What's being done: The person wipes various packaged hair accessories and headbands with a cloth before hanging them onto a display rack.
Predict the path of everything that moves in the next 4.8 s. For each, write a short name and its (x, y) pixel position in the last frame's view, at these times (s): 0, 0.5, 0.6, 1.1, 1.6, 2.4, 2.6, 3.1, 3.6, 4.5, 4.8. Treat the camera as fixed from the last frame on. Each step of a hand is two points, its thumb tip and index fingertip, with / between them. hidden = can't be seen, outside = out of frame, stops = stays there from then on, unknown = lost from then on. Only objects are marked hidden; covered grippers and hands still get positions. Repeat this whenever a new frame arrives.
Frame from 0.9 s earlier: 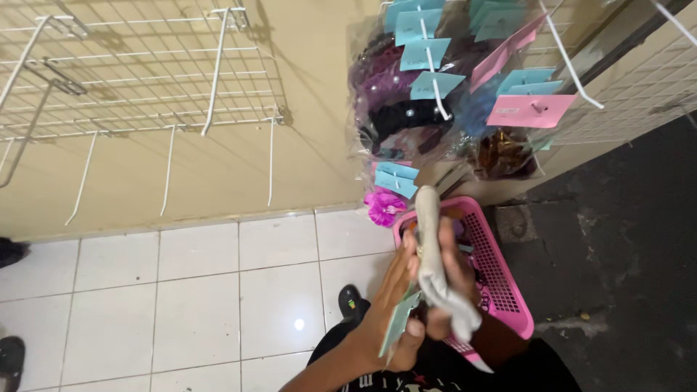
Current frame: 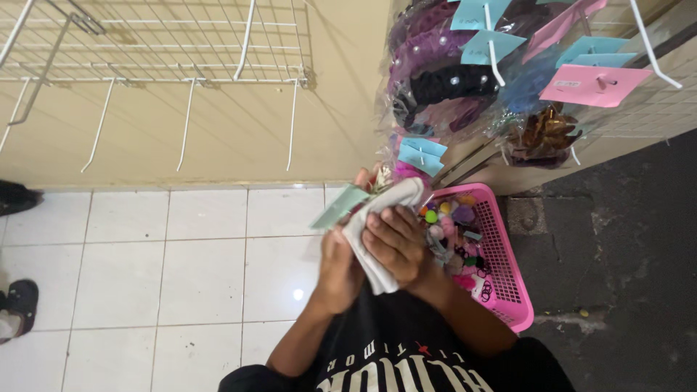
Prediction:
folded white cloth: (376, 229) (382, 256) (400, 247) (406, 224) (410, 263) (395, 268) (392, 278) (435, 285) (402, 276) (371, 273) (447, 253)
packaged red flower hair comb: (362, 201) (369, 215) (367, 212) (374, 249) (397, 280) (382, 233) (371, 247) (392, 264) (358, 272) (400, 267) (417, 265)
left hand: (343, 235)/(364, 194) (335, 230)/(362, 177) (331, 219)/(352, 170) (364, 248)/(396, 227) (419, 285)/(421, 229) (379, 265)/(395, 246) (359, 267)/(361, 223) (335, 269)/(343, 198) (356, 258)/(382, 230) (385, 278)/(389, 234) (419, 272)/(439, 225)
right hand: (371, 243)/(368, 222) (373, 275)/(374, 267) (378, 272)/(383, 259) (382, 256)/(391, 227) (412, 288)/(419, 255) (390, 288)/(395, 267) (365, 307)/(385, 277) (438, 290)/(424, 248) (395, 280)/(388, 249) (365, 283)/(376, 251) (432, 264)/(454, 226)

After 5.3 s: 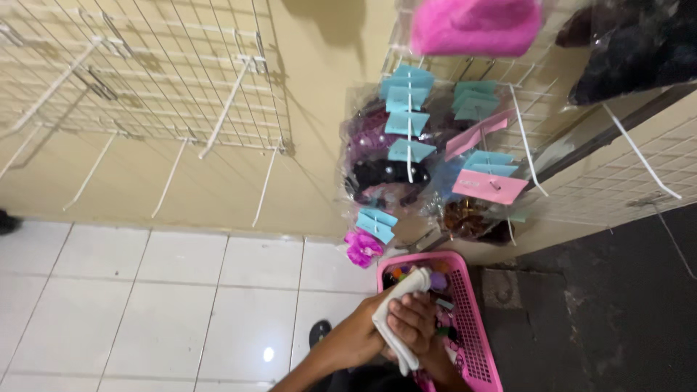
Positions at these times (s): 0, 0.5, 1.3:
folded white cloth: (394, 314) (409, 312) (409, 305)
packaged red flower hair comb: (373, 302) (387, 283) (414, 266)
left hand: (402, 321)/(415, 292) (368, 264)/(380, 241) (405, 285)/(412, 244)
right hand: (395, 320)/(401, 301) (408, 339)/(402, 298) (412, 330)/(417, 293)

